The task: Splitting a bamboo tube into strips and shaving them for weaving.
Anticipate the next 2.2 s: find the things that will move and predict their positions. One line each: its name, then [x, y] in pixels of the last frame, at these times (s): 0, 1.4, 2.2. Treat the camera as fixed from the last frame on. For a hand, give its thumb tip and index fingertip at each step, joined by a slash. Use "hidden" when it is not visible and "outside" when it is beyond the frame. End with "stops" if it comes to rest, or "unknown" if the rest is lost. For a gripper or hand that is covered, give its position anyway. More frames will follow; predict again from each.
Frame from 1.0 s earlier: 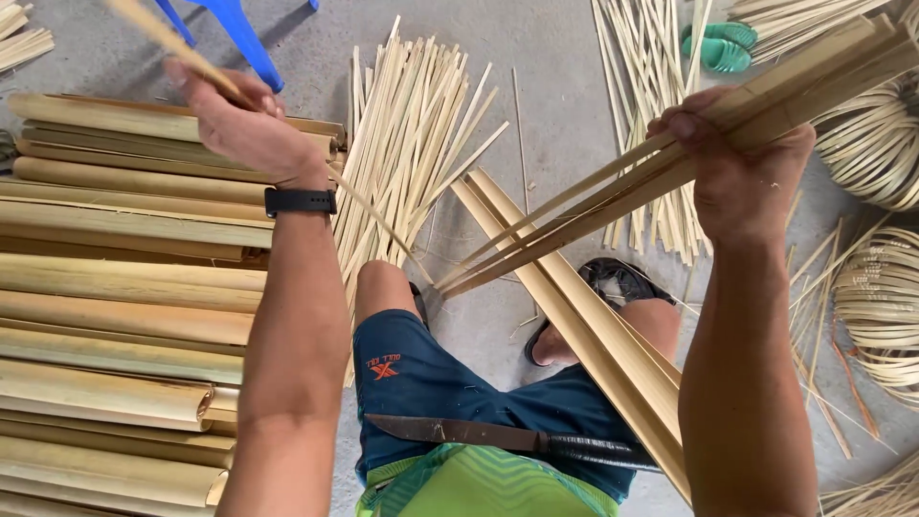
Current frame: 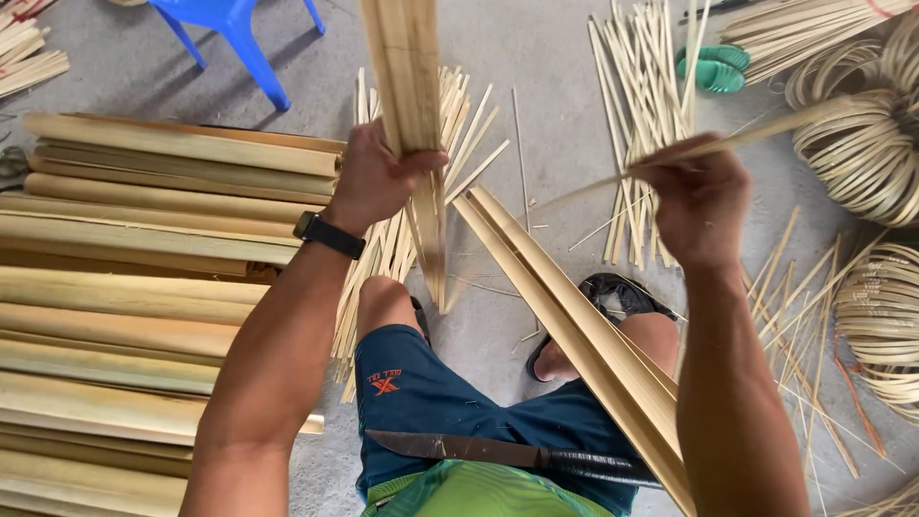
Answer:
long split bamboo slat: [412, 122] [608, 273] hidden
left hand: [446, 159]/[436, 149] [412, 266]/[396, 250] [507, 313]/[509, 255]
right hand: [641, 167]/[650, 159] outside/[909, 284] [739, 468]/[747, 456]

